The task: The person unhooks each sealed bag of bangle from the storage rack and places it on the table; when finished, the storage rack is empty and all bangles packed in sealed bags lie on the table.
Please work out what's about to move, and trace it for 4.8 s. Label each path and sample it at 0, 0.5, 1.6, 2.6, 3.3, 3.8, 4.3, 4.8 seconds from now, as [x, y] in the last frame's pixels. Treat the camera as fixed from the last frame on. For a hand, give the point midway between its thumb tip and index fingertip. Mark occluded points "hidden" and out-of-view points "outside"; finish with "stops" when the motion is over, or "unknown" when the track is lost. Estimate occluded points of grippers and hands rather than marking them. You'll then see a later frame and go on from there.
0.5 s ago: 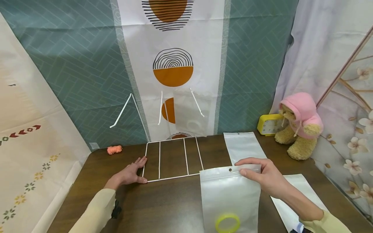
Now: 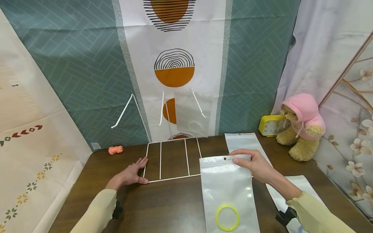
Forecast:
sealed bag with yellow bangle: [228, 196] [229, 199] [233, 205] [234, 209] stops
right hand: [230, 160] [228, 164] [230, 173] [231, 177] [229, 178] [229, 179] stops

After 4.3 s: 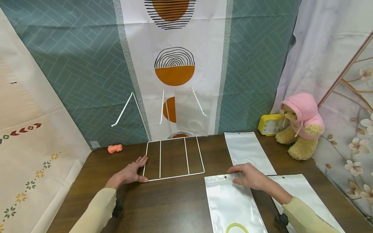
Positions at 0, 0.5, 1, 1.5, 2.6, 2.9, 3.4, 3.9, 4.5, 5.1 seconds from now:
sealed bag with white bangle: [196, 113] [196, 113] [196, 113] [196, 113] [196, 113] [196, 113] [196, 113] [196, 113] [197, 120] [202, 129]
right hand: [228, 178] [228, 180] [231, 167] [229, 175] [216, 121] [213, 101] [204, 94] [203, 93] [207, 95] [213, 102]

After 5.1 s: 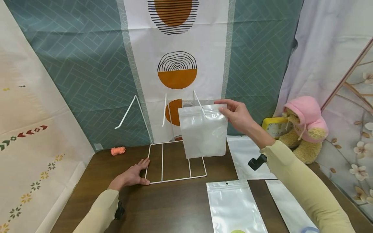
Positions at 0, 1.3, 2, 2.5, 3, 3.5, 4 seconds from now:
sealed bag with white bangle: [204, 131] [209, 144] [204, 159] [187, 174] [175, 198] [176, 200] hidden
right hand: [215, 105] [223, 117] [218, 131] [203, 150] [191, 165] [186, 166] unknown

